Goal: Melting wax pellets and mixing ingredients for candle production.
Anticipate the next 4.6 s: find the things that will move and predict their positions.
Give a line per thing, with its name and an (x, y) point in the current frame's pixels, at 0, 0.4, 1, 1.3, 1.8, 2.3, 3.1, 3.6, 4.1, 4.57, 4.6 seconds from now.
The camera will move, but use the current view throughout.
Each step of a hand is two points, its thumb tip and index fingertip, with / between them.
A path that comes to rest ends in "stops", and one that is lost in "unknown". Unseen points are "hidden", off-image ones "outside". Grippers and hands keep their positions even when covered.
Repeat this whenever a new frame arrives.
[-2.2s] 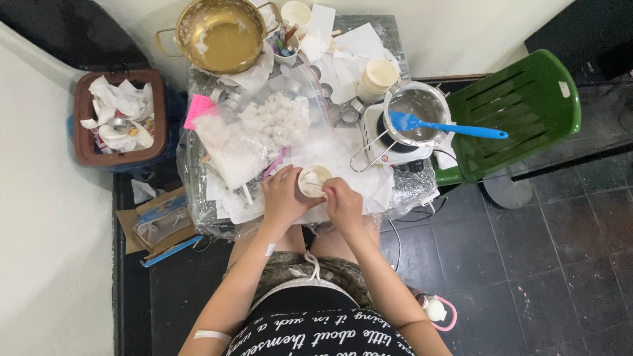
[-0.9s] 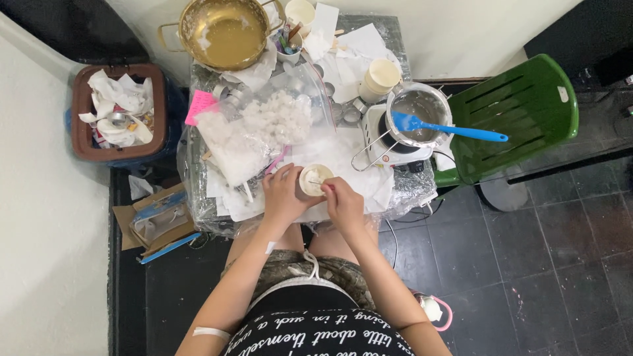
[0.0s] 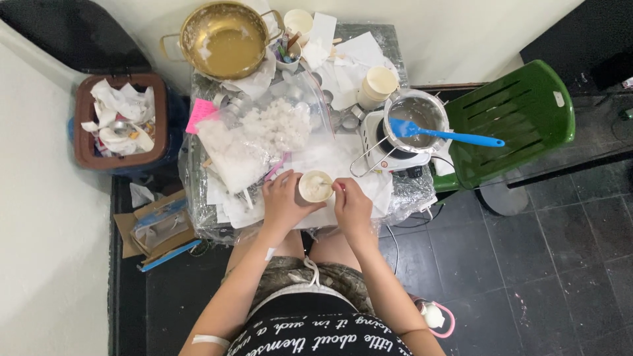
thin metal stirrer with pink tip: (331, 185) (321, 195) (332, 187) (321, 193) (325, 195) (324, 194) (323, 192) (328, 191) stops
left hand: (325, 206)/(302, 177) (324, 207)/(301, 178) (324, 206)/(301, 177) (323, 207)/(301, 178) (324, 207)/(301, 177) (315, 202)/(301, 177) (324, 205)/(301, 174) (296, 214)/(291, 197) (303, 166)/(303, 157) (333, 104)/(322, 99) (335, 105)/(326, 102)
right hand: (337, 184)/(337, 182) (322, 197)/(322, 194) (337, 187)/(338, 186) (327, 190)/(324, 190) (333, 194)/(331, 195) (306, 186)/(308, 183) (333, 190)/(330, 193) (341, 187)/(336, 190) (343, 193)/(339, 194) (340, 198)/(336, 198) (340, 198)/(337, 199)

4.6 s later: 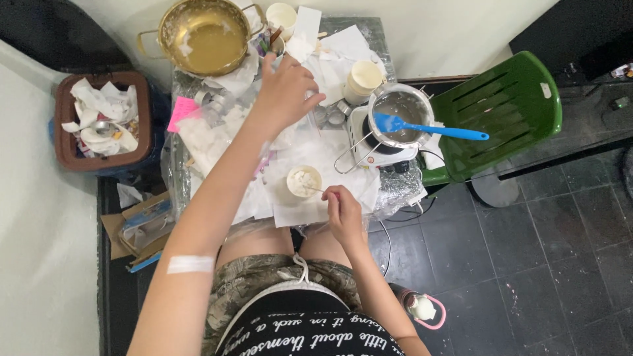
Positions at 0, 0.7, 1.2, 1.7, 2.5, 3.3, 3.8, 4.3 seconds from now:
thin metal stirrer with pink tip: (318, 190) (306, 180) (310, 196) (312, 190) (316, 179) (312, 184) stops
left hand: (322, 98)/(313, 95) (315, 194)/(283, 151) (320, 202)/(285, 153) (315, 189)/(291, 154) (324, 199)/(285, 157) (320, 200)/(290, 160) stops
right hand: (330, 193)/(327, 194) (306, 180)/(307, 177) (315, 200)/(314, 201) (298, 204)/(300, 201) (329, 177)/(325, 179) (320, 183)/(318, 182) (324, 183)/(321, 184) (321, 186)/(320, 189)

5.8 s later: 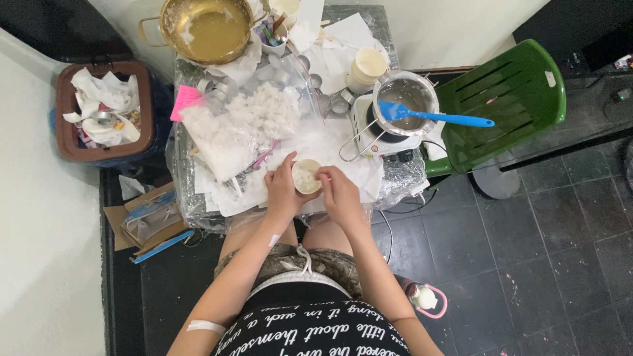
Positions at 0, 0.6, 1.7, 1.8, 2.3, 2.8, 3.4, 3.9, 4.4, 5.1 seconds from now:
white paper cup: (308, 177) (307, 178) (308, 178) (307, 178) (307, 176) (309, 176) (310, 179) (313, 184) (320, 203) (326, 209)
thin metal stirrer with pink tip: (316, 176) (316, 183) (319, 182) (319, 181) (311, 185) (308, 182) (324, 179) (333, 181) (341, 201) (326, 223)
left hand: (322, 192)/(294, 153) (323, 193)/(293, 154) (324, 192)/(294, 155) (324, 190)/(293, 155) (320, 192)/(294, 154) (319, 193)/(295, 153) (325, 193)/(296, 154) (330, 199)/(291, 150) (332, 217)/(295, 161) (341, 225)/(302, 167)
right hand: (322, 175)/(319, 172) (325, 176)/(326, 179) (331, 182)/(329, 181) (327, 183)/(324, 183) (315, 191)/(314, 189) (313, 190)/(311, 188) (331, 176)/(333, 177) (351, 186)/(345, 189) (357, 209)/(352, 216) (327, 245)/(333, 242)

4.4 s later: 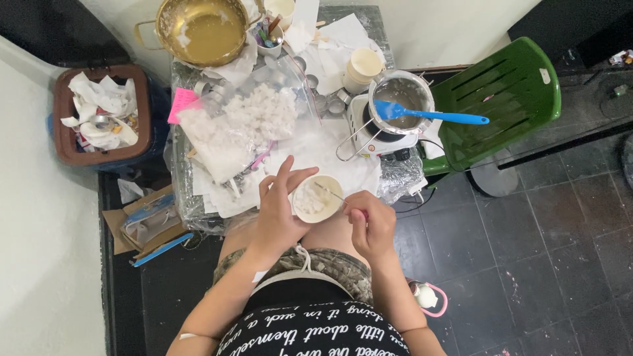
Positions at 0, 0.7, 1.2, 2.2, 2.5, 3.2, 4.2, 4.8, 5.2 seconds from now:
thin metal stirrer with pink tip: (338, 197) (324, 218) (345, 212) (346, 206) (331, 221) (341, 202) (344, 204) (338, 197) (341, 197)
left hand: (329, 212)/(291, 157) (339, 220)/(299, 162) (334, 218)/(299, 161) (332, 220)/(300, 163) (330, 220)/(303, 164) (335, 225)/(305, 166) (332, 222)/(297, 165) (331, 220)/(299, 168) (327, 215)/(292, 167)
right hand: (354, 204)/(349, 211) (324, 240)/(330, 237) (352, 217)/(356, 225) (363, 212)/(363, 219) (340, 225)/(341, 229) (360, 206)/(354, 213) (383, 213)/(368, 214) (366, 214)/(357, 205) (374, 214)/(364, 205)

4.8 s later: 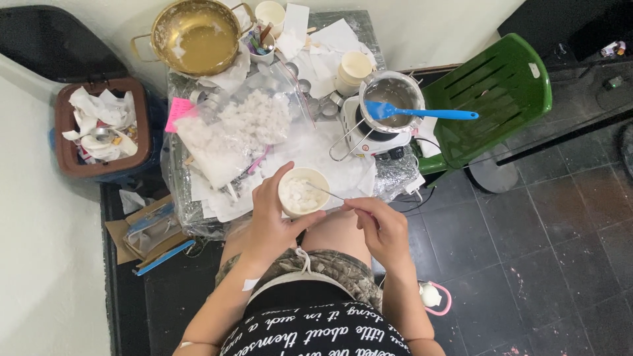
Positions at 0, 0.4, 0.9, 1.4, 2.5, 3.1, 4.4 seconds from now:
white paper cup: (303, 193) (299, 189) (307, 194) (293, 191) (355, 122) (303, 77) (306, 60)
thin metal stirrer with pink tip: (330, 194) (334, 193) (339, 190) (357, 185) (319, 163) stops
left hand: (324, 216)/(290, 166) (320, 211)/(284, 165) (326, 217)/(296, 170) (315, 214)/(278, 165) (265, 166)/(225, 130) (234, 161)/(190, 136) (233, 161)/(191, 139)
right hand: (359, 209)/(348, 200) (366, 208)/(356, 200) (375, 197)/(358, 195) (382, 193)/(370, 193) (336, 147)/(362, 100) (310, 104)/(307, 62) (305, 67)/(313, 42)

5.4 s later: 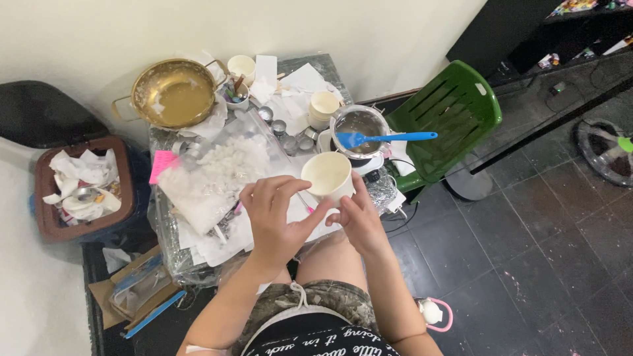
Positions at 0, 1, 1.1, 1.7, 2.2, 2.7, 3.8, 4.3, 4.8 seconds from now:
white paper cup: (328, 177) (390, 185) (393, 186) (385, 189) (372, 202) (372, 187) (380, 198) (321, 185) (303, 101)
left hand: (328, 201)/(305, 184) (284, 127)/(287, 125) (279, 126)/(278, 129) (372, 212)/(365, 175) (349, 198)/(350, 185) (303, 121)/(304, 123) (373, 230)/(359, 165) (329, 209)/(290, 149) (316, 116)/(288, 76)
right hand: (344, 198)/(343, 170) (402, 204)/(402, 180) (405, 206)/(405, 181) (406, 207)/(385, 185) (386, 220)/(391, 181) (376, 209)/(394, 177) (405, 203)/(368, 188) (368, 201)/(361, 189) (384, 191)/(381, 188)

